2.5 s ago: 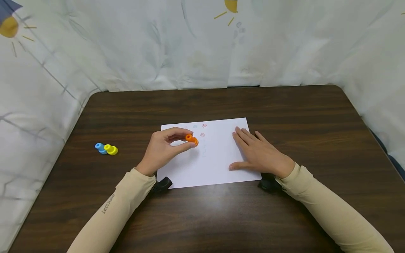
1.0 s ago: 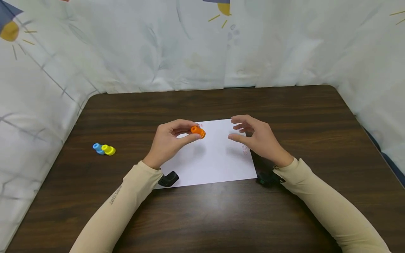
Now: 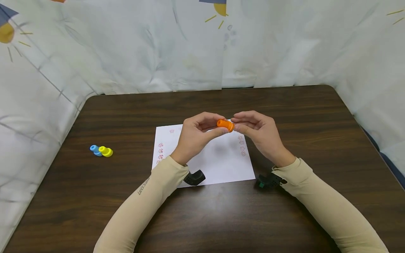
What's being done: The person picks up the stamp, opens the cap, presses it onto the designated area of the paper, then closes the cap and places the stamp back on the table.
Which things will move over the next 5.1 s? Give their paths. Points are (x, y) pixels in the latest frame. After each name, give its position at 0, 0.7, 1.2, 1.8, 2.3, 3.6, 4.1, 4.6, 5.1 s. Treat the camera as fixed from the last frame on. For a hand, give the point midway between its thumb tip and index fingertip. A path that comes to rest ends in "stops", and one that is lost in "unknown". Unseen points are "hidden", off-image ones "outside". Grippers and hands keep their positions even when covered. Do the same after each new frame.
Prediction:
orange stamp: (224, 124) (225, 123) (227, 123) (227, 124) (227, 124) (226, 122) (229, 127) (236, 134) (242, 139)
orange stamp cap: (231, 127) (233, 125) (234, 126) (234, 126) (234, 126) (241, 119) (248, 114) (250, 112) (252, 112)
left hand: (219, 125) (221, 124) (222, 124) (222, 125) (222, 125) (221, 122) (224, 127) (232, 134) (237, 140)
right hand: (229, 123) (228, 125) (228, 126) (228, 126) (228, 126) (237, 119) (245, 113) (248, 111) (249, 110)

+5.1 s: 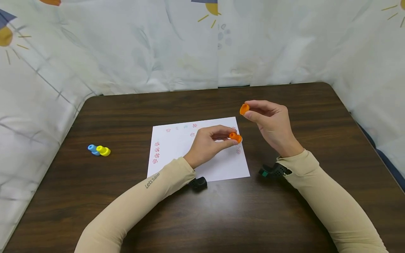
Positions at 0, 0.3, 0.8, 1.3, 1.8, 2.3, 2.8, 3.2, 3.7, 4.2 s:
orange stamp: (235, 137) (238, 142) (239, 147) (239, 151) (241, 153) stops
left hand: (231, 138) (235, 143) (235, 148) (236, 153) (237, 156) stops

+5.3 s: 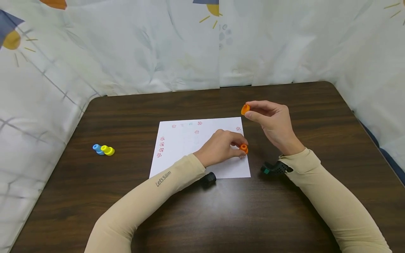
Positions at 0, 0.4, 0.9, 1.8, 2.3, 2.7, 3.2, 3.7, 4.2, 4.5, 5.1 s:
orange stamp: (244, 148) (240, 143) (232, 139) (223, 134) (218, 131) (216, 130) (214, 129) (215, 130) stops
orange stamp cap: (246, 110) (245, 110) (241, 112) (236, 117) (232, 122) (229, 125) (228, 129) (226, 132) stops
left hand: (242, 152) (238, 146) (230, 141) (219, 136) (215, 133) (211, 132) (210, 130) (211, 131) stops
right hand: (242, 109) (241, 110) (238, 112) (232, 117) (228, 122) (225, 126) (223, 130) (220, 133) stops

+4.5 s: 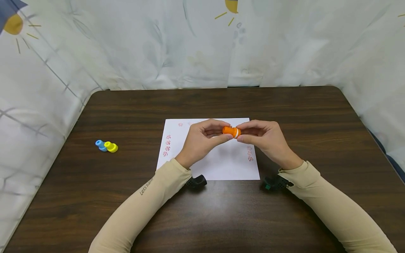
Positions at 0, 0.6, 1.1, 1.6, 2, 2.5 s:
orange stamp: (229, 131) (229, 131) (230, 131) (228, 130) (211, 127) (188, 126)
orange stamp cap: (239, 133) (237, 133) (237, 134) (235, 132) (217, 130) (194, 129)
left hand: (225, 132) (226, 133) (226, 132) (223, 131) (206, 128) (182, 127)
right hand: (232, 135) (231, 135) (231, 135) (231, 134) (235, 138) (236, 153)

